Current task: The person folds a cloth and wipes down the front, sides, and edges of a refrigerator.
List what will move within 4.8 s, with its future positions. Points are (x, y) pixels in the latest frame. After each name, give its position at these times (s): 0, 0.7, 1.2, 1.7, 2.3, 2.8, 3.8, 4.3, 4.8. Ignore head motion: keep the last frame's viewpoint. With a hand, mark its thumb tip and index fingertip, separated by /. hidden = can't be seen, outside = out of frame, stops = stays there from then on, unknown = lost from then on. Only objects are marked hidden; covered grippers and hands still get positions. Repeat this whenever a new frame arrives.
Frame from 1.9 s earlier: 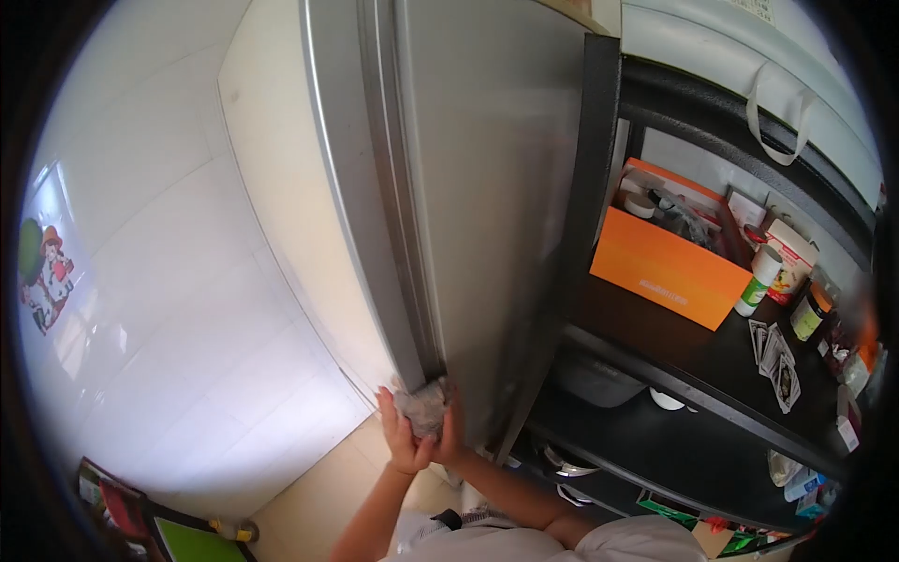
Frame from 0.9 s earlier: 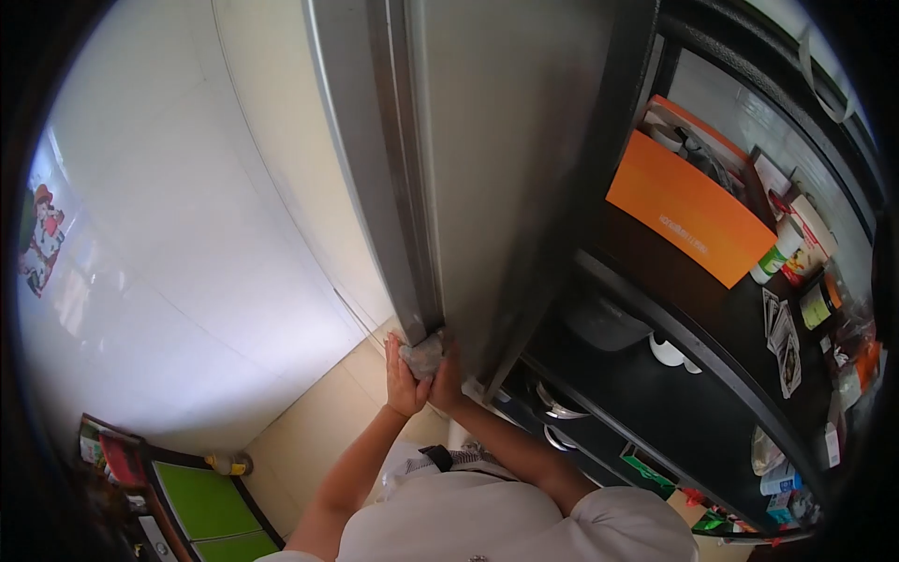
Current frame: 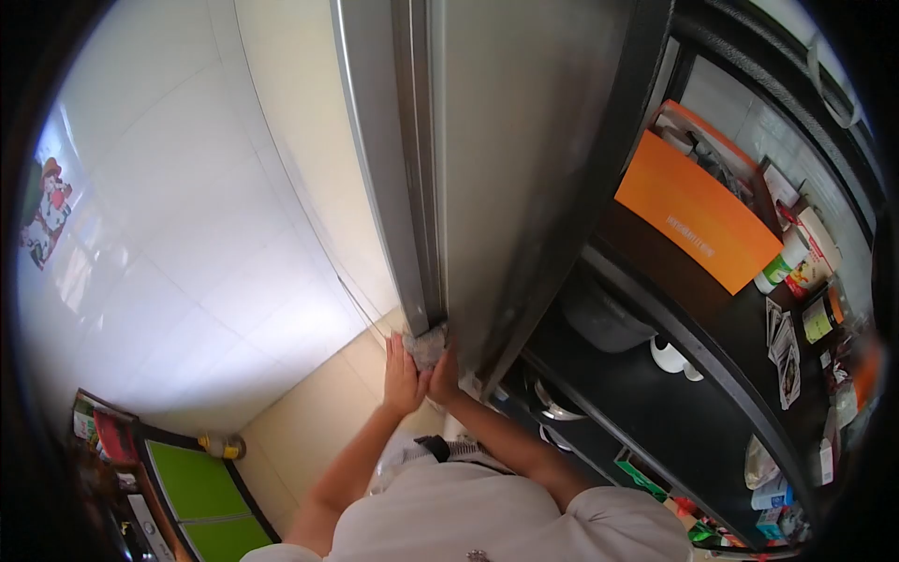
grey patterned cloth: (424, 347) (495, 113) (487, 99) (495, 182) (500, 5) (476, 272) (466, 292) (468, 60) (481, 221)
left hand: (426, 371)/(403, 339) (400, 265)/(341, 200) (412, 251)/(353, 199) (406, 258)/(350, 211) unknown
right hand: (424, 357)/(444, 329) (499, 126)/(542, 81) (475, 115)/(524, 53) (481, 215)/(514, 168) outside (463, 289)/(491, 256) (453, 305)/(476, 274) (458, 90)/(491, 22) (466, 240)/(498, 195)

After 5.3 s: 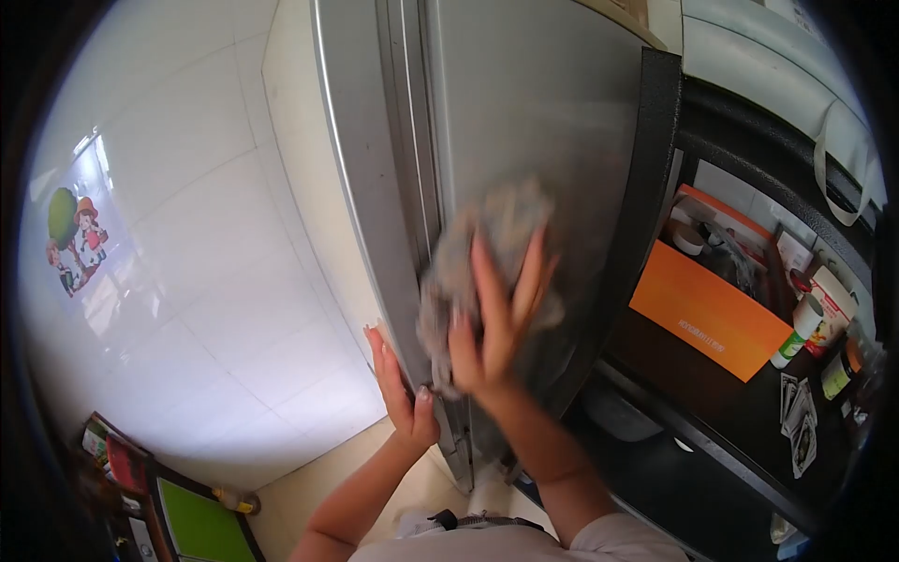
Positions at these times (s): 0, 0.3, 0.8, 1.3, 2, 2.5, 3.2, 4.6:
grey patterned cloth: (475, 267) (464, 368) (445, 425) (347, 315) (359, 304) (342, 290) (346, 295) (327, 278)
left hand: (424, 393)/(379, 339) (419, 407)/(387, 348) (403, 471)/(405, 404) (304, 352)/(296, 306) (327, 355)/(322, 317) (330, 304)/(327, 280) (332, 305)/(330, 282) (316, 284)/(319, 265)
right hand: (463, 314)/(482, 243) (453, 418)/(450, 385) (400, 442)/(403, 421) (311, 319)/(322, 312) (346, 331)/(354, 314) (342, 319)/(346, 295) (341, 325)/(356, 306) (324, 312)/(331, 289)

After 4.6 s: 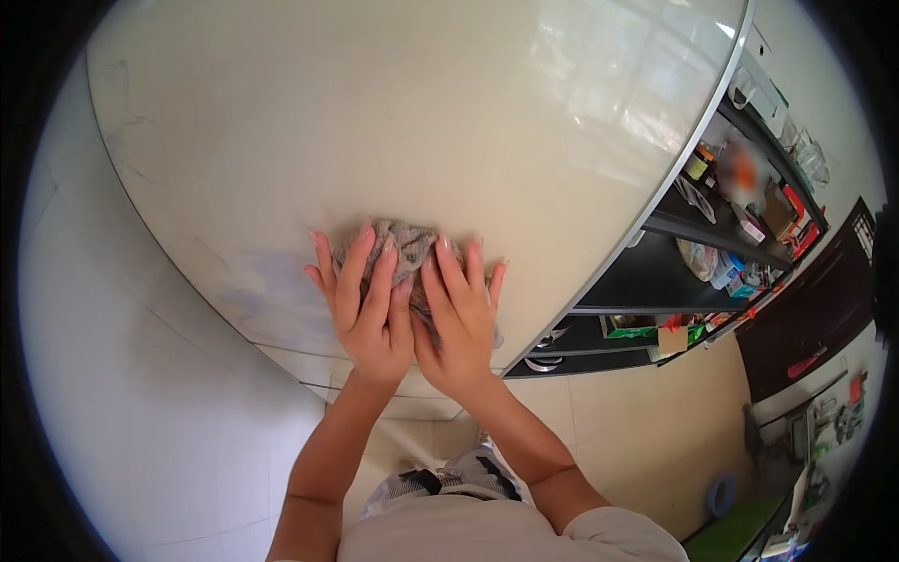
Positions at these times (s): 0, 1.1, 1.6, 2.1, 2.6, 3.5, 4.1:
grey patterned cloth: (410, 260) (426, 328) (410, 285) (387, 254) (363, 207) (367, 224) (270, 227)
left hand: (398, 280)/(394, 246) (403, 319)/(387, 299) (406, 277)/(387, 261) (371, 234)/(353, 218) (338, 157)/(322, 128) (345, 162)/(344, 129) (239, 141)/(228, 120)
right hand: (423, 310)/(431, 267) (471, 273)/(480, 274) (453, 227)/(447, 233) (434, 180)/(422, 190) (426, 106)/(415, 112) (414, 100)/(403, 98) (283, 81)/(271, 74)

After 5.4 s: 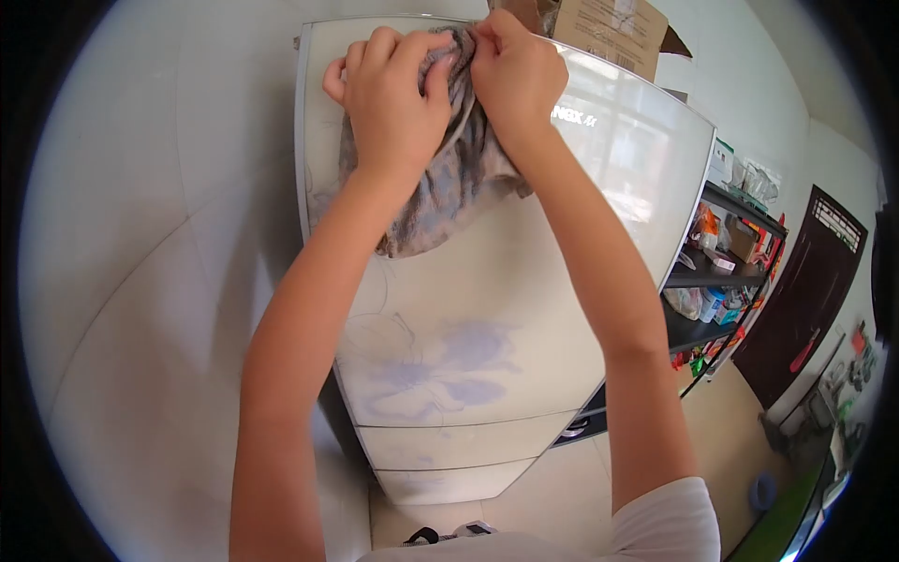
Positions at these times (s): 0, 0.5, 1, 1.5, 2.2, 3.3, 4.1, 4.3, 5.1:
grey patterned cloth: (449, 162) (387, 212) (355, 328) (367, 420) (349, 383) (392, 473) (423, 468) (402, 466) (355, 405)
left hand: (438, 69)/(445, 54) (355, 148)/(353, 133) (335, 297)/(333, 287) (358, 413)/(354, 406) (338, 368)/(334, 362) (362, 448)/(367, 442) (400, 462)/(387, 456) (375, 456)/(367, 453) (330, 390)/(319, 392)
right hand: (484, 33)/(481, 34) (400, 108)/(398, 105) (360, 271)/(356, 276) (372, 399)/(376, 409) (356, 361)/(352, 354) (385, 456)/(397, 457) (421, 438)/(429, 433) (415, 445)/(426, 435) (387, 375)/(386, 355)

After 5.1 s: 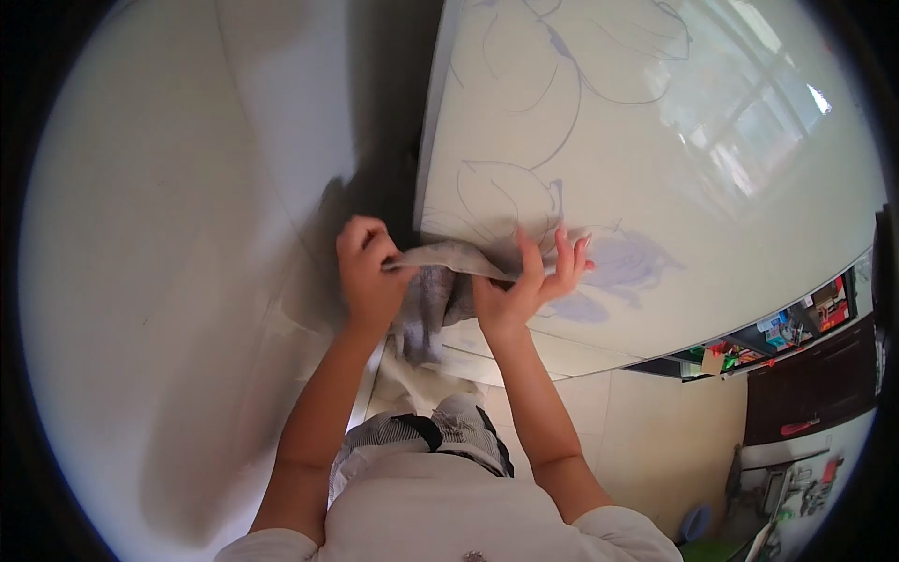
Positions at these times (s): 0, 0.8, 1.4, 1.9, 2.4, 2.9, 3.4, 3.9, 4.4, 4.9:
grey patterned cloth: (438, 292) (424, 287) (438, 280) (433, 280) (426, 289) (454, 277) (445, 283) (427, 285) (411, 294) (412, 297)
left hand: (404, 256)/(388, 260) (405, 255)/(382, 261) (424, 253)/(399, 265) (407, 249)/(391, 256) (401, 252)/(383, 263) (437, 235)/(413, 245) (413, 241)/(394, 253) (401, 242)/(381, 255) (391, 258)/(378, 263) (398, 258)/(380, 263)
right hand: (495, 261)/(514, 237) (476, 271)/(478, 232) (471, 268)/(473, 278) (467, 256)/(470, 266) (462, 265)/(462, 270) (501, 246)/(504, 258) (480, 251)/(484, 266) (461, 247)/(461, 262) (442, 269)/(442, 278) (444, 265)/(451, 275)

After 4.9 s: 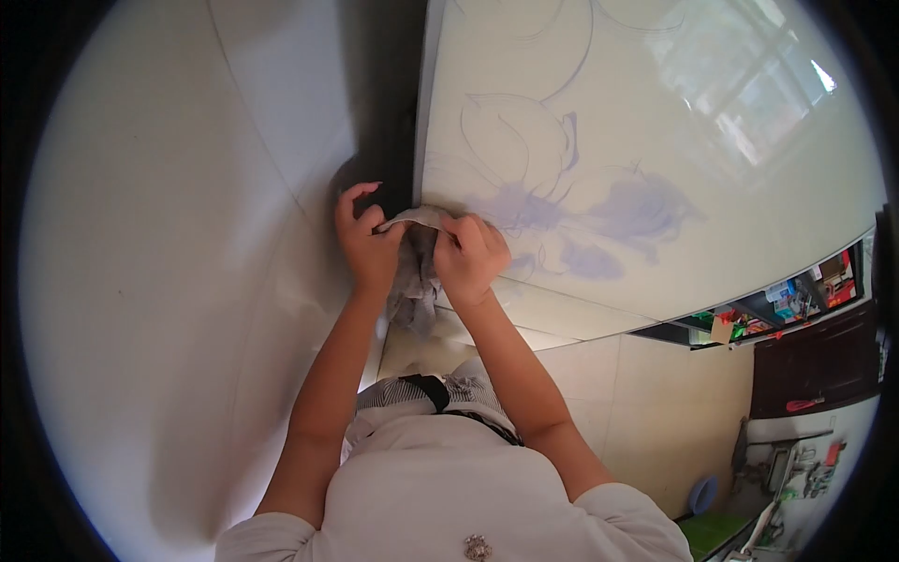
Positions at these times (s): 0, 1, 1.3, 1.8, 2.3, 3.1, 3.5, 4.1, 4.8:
grey patterned cloth: (414, 260) (415, 262) (408, 285) (409, 281) (413, 280) (431, 293) (476, 327) (510, 383) (593, 464)
left hand: (399, 220)/(379, 226) (400, 224)/(384, 233) (394, 259)/(388, 252) (403, 251)/(391, 256) (406, 249)/(399, 245) (423, 276)/(406, 271) (466, 312)/(466, 299) (501, 372)/(506, 342) (584, 447)/(577, 437)
right hand: (447, 224)/(455, 234) (441, 224)/(447, 237) (426, 253)/(429, 259) (432, 249)/(434, 255) (432, 246)/(437, 258) (460, 271)/(467, 277) (494, 299)/(510, 296) (521, 417)/(522, 406) (626, 438)/(601, 444)

